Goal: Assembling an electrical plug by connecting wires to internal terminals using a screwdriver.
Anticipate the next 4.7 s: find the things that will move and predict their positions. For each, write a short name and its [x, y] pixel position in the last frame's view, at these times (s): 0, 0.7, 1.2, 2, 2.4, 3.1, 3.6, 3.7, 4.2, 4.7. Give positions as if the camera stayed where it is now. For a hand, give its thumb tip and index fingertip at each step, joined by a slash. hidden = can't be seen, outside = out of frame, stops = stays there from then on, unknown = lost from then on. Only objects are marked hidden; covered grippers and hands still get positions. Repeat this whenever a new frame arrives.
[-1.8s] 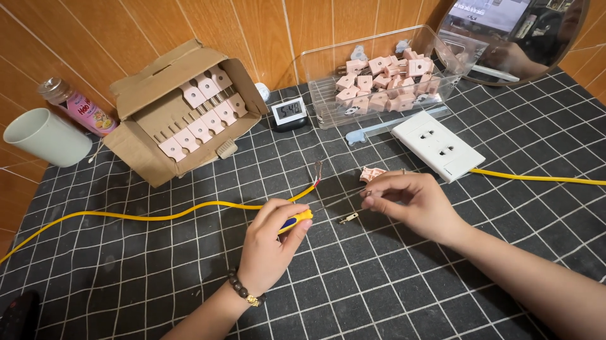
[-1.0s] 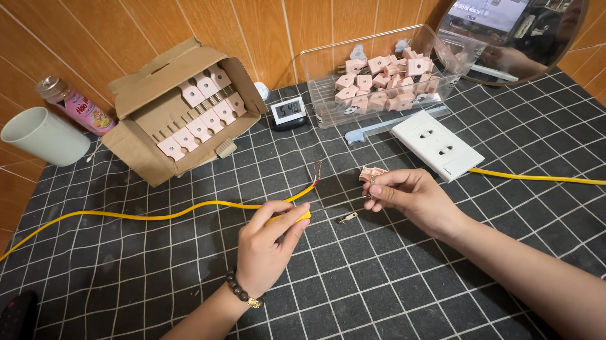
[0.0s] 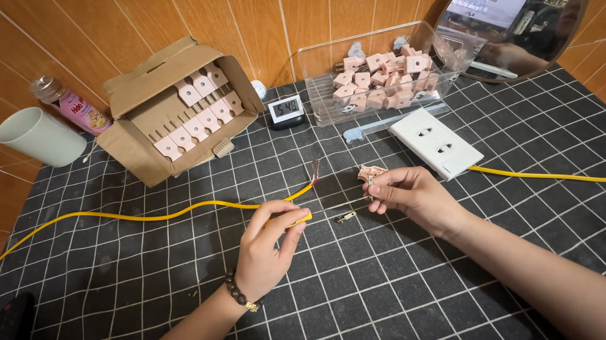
yellow and blue screwdriver: [306, 217] [308, 216] [307, 216] [303, 222] [305, 220] [302, 227] [304, 229] [303, 230] [305, 231] [298, 224]
metal plug pin: [370, 187] [374, 184] [373, 184] [367, 191] [367, 190] [362, 212] hidden hidden hidden [368, 214]
metal plug pin: [347, 216] [347, 216] [347, 216] [347, 216] [347, 216] [347, 216] [344, 219] [348, 222] [357, 226] [350, 242]
left hand: [300, 222]/[307, 211] [309, 227]/[313, 206] [302, 220]/[310, 209] [296, 214]/[305, 213] [301, 217]/[307, 213] [287, 211]/[301, 215] [291, 213]/[302, 218] [290, 214]/[302, 217] [292, 215]/[303, 219] [281, 206]/[297, 215]
right hand: [373, 193]/[366, 191] [375, 191]/[369, 189] [374, 191]/[368, 190] [370, 198]/[364, 196] [371, 197]/[364, 194] [363, 218]/[362, 213] [355, 227]/[348, 212] [356, 227]/[351, 216] [367, 228]/[365, 221] [361, 261]/[351, 261]

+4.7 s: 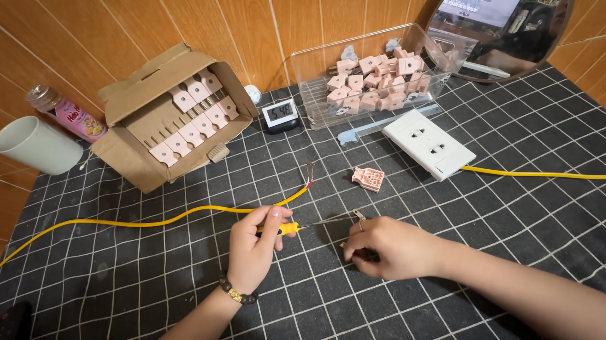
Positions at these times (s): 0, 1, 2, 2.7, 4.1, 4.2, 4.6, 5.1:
yellow and blue screwdriver: [293, 228] [296, 220] [300, 226] [299, 219] [317, 247] [321, 245] [333, 266] [332, 260]
metal plug pin: [345, 245] [361, 192] [363, 192] [364, 190] [353, 210] [360, 192] stops
left hand: [275, 210]/[292, 218] [298, 225]/[298, 215] [287, 224]/[303, 218] [297, 224]/[301, 210] [315, 245]/[312, 231] [322, 254]/[319, 234] [334, 268]/[334, 261] [325, 246]/[320, 232]
right hand: [356, 263]/[346, 263] [365, 190]/[351, 179] [364, 201]/[356, 192] [365, 199]/[357, 188] [356, 215]/[347, 208] [361, 202]/[353, 194] [360, 197]/[349, 197] [359, 196]/[350, 197]

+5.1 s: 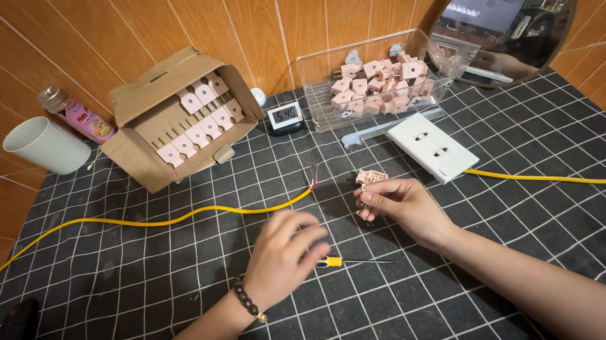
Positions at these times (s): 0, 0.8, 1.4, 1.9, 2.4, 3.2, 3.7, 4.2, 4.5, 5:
yellow and blue screwdriver: [335, 262] [335, 262] [335, 262] [335, 262] [335, 262] [304, 226] [302, 226] [327, 266] [357, 303] [308, 272]
metal plug pin: [364, 192] [362, 193] [356, 209] [356, 209] [360, 203] [366, 193] [364, 198] [356, 220] [358, 209] [359, 206]
yellow cable with stripped end: [211, 208] [224, 236] [222, 234] [227, 231] [230, 240] [230, 238] [230, 238] [230, 245] [233, 242] [230, 238]
left hand: [329, 247]/[324, 232] [309, 237]/[324, 220] [314, 241]/[330, 231] [317, 249]/[336, 239] [325, 254]/[341, 242] [298, 228]/[303, 221] [291, 216]/[305, 231] [307, 236]/[311, 225] [355, 336]/[356, 295] [318, 278]/[311, 271]
right hand: [363, 197]/[354, 199] [363, 199]/[351, 197] [357, 212]/[352, 219] [359, 213]/[349, 207] [363, 203]/[356, 206] [367, 194]/[368, 196] [369, 198]/[366, 196] [357, 219]/[354, 218] [361, 208]/[361, 207] [360, 205]/[360, 207]

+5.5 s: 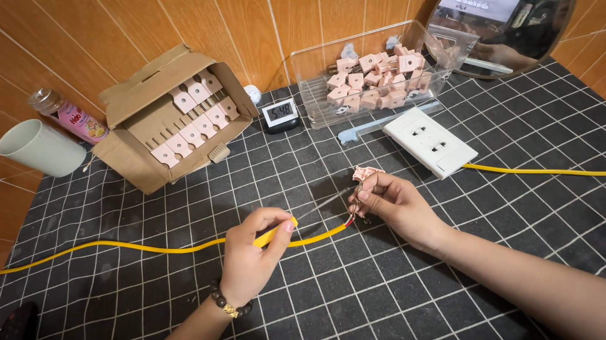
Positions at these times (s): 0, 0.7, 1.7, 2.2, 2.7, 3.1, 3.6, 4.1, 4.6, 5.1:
yellow and blue screwdriver: [291, 224] [292, 231] [291, 213] [296, 215] [297, 221] [296, 218] [298, 224] [296, 224] [299, 228] [303, 227]
left hand: [290, 225]/[291, 219] [286, 219]/[298, 233] [291, 224]/[288, 208] [293, 226]/[296, 210] [295, 228]/[295, 215] [294, 227]/[297, 214] [291, 225]/[297, 221] [287, 225]/[295, 221] [293, 230]/[297, 225] [298, 239]/[307, 229]

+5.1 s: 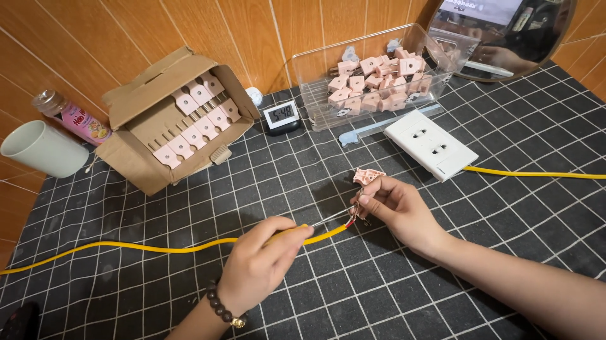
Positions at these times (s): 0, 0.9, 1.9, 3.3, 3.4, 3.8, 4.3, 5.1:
yellow and blue screwdriver: [304, 228] [280, 215] stops
metal plug pin: [365, 221] [365, 221] [357, 216] [358, 196] [360, 194] [358, 196] [356, 198] [350, 213]
metal plug pin: [358, 201] [355, 203] [344, 195] [343, 192] [344, 192] [344, 193] [344, 194] [346, 197]
yellow cable with stripped end: [223, 241] [223, 241] [221, 250] stops
left hand: [298, 240]/[308, 229] [282, 219]/[283, 208] [318, 249]/[322, 237] [317, 248]/[323, 237] [317, 249]/[323, 237] [318, 249]/[324, 237] stops
right hand: [361, 199]/[361, 201] [358, 202]/[357, 202] [356, 228]/[355, 209] [360, 199]/[356, 192] [362, 196]/[351, 188] [363, 197]/[359, 196] [362, 201]/[352, 196] [358, 215]/[349, 206]

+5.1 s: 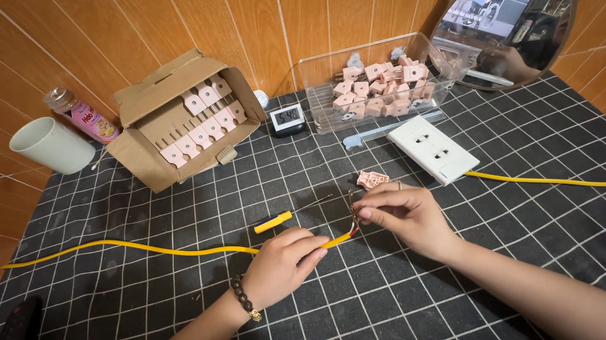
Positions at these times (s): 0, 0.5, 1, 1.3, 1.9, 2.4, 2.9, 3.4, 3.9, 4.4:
left hand: [324, 251]/[329, 242] [321, 249]/[329, 241] [323, 249]/[328, 241] [320, 247]/[327, 239] [320, 247]/[325, 238] [319, 246]/[324, 239] [319, 246]/[325, 240] [319, 245]/[325, 239] [319, 245]/[322, 242] [319, 242]/[320, 229]
right hand: [363, 216]/[354, 207] [366, 207]/[356, 200] [365, 208]/[355, 202] [364, 205]/[353, 202] [367, 202]/[359, 199] [362, 216]/[356, 198] [367, 202]/[356, 201] [366, 209]/[356, 208] stops

